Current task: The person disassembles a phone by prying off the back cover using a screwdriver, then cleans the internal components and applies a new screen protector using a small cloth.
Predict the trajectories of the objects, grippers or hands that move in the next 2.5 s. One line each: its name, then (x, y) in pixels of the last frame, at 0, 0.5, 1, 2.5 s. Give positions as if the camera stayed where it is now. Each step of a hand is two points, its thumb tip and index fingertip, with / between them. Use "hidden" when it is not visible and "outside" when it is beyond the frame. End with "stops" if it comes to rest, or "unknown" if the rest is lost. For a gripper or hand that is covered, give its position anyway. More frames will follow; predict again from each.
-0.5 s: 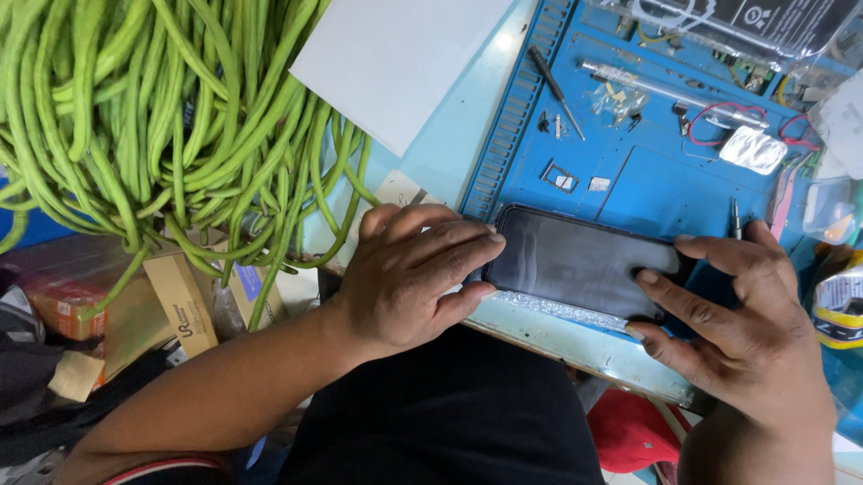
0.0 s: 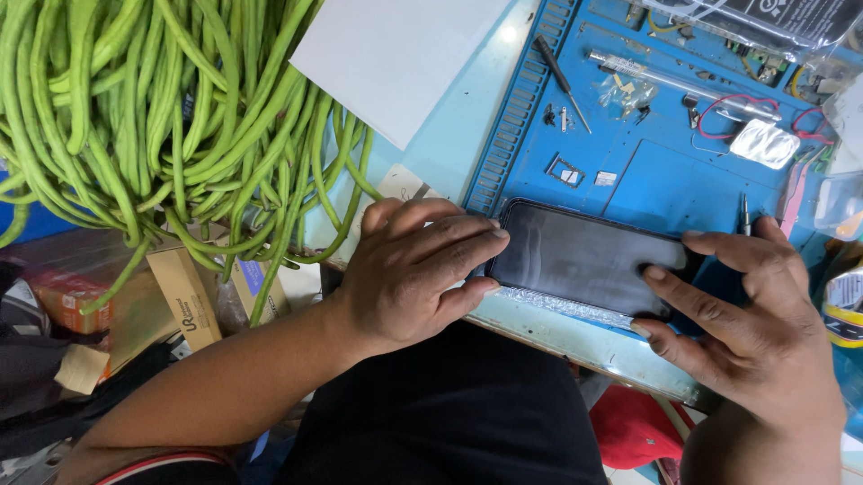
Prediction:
black smartphone: (589, 260) (593, 259) (594, 256) (609, 257)
left hand: (495, 289)/(500, 240) (496, 288)/(508, 242) (497, 282)/(510, 238) (501, 280)/(516, 234)
right hand: (642, 336)/(660, 275) (642, 335)/(660, 277) (653, 329)/(682, 265) (681, 325)/(727, 266)

